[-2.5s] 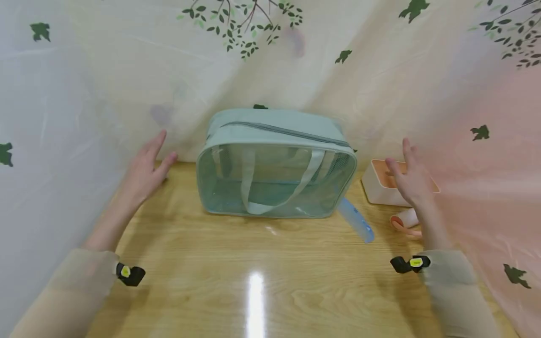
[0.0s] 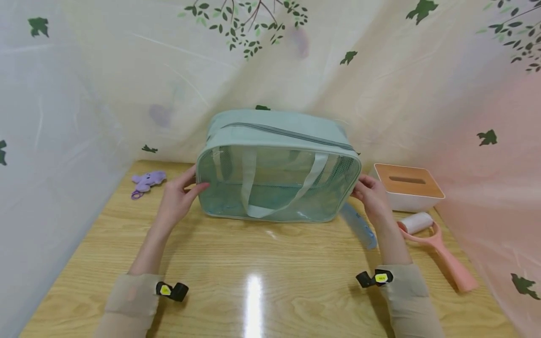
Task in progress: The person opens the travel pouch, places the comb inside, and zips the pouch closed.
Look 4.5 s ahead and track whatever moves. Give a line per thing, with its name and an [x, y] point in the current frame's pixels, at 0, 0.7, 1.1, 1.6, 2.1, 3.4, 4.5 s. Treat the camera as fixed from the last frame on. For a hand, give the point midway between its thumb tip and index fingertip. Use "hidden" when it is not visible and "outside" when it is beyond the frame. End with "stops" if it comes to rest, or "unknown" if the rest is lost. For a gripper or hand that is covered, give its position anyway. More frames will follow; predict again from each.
right hand: [350, 179] [355, 173] [358, 169] [360, 161] [362, 149] [351, 131] [336, 124]

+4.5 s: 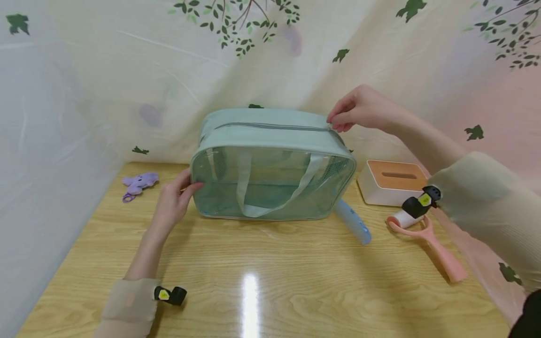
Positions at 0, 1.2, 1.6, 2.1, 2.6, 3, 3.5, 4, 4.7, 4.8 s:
right hand: [330, 122] [299, 113] [290, 111] [275, 109] [259, 108] [248, 108] [235, 109] [218, 112] [201, 121] [197, 121]

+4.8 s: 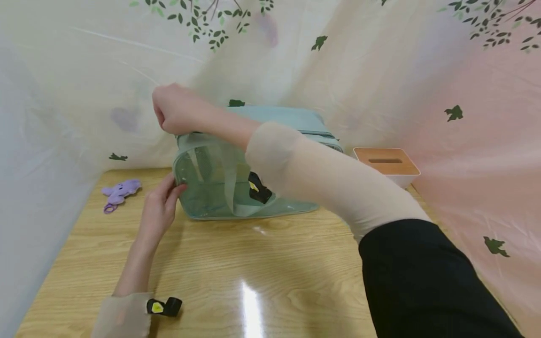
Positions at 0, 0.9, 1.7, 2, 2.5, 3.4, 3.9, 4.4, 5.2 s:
right hand: [172, 121] [166, 120] [266, 81] [289, 86] [335, 114] [350, 163] [337, 178] [333, 197] [339, 207]

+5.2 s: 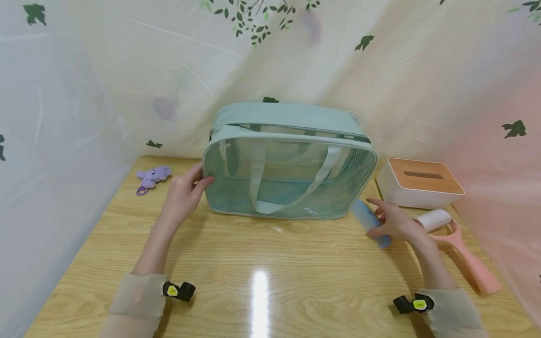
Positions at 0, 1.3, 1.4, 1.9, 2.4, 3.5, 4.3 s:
blue plastic comb: [371, 223] [375, 217] [376, 215] [380, 207] [385, 196] [406, 177] [414, 161]
right hand: [368, 217] [372, 214] [374, 214] [378, 206] [385, 197] [406, 178] [419, 171]

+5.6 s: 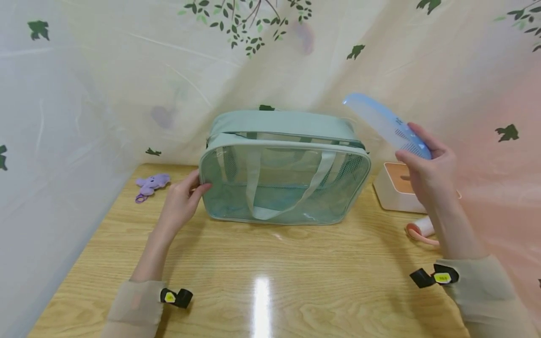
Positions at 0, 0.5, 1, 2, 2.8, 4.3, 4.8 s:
blue plastic comb: [388, 125] [364, 113] [338, 112] [301, 117] [293, 123] [287, 131] [287, 134]
right hand: [403, 138] [380, 122] [355, 115] [317, 112] [309, 118] [309, 129] [310, 130]

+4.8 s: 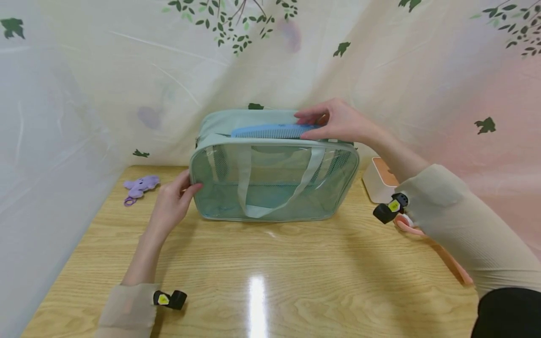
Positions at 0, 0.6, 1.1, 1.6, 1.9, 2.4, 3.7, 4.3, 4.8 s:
blue plastic comb: [276, 131] [274, 134] [269, 197] stops
right hand: [299, 127] [299, 129] [299, 129] [296, 126] [285, 117] [260, 104] [187, 123] [198, 136] [197, 144]

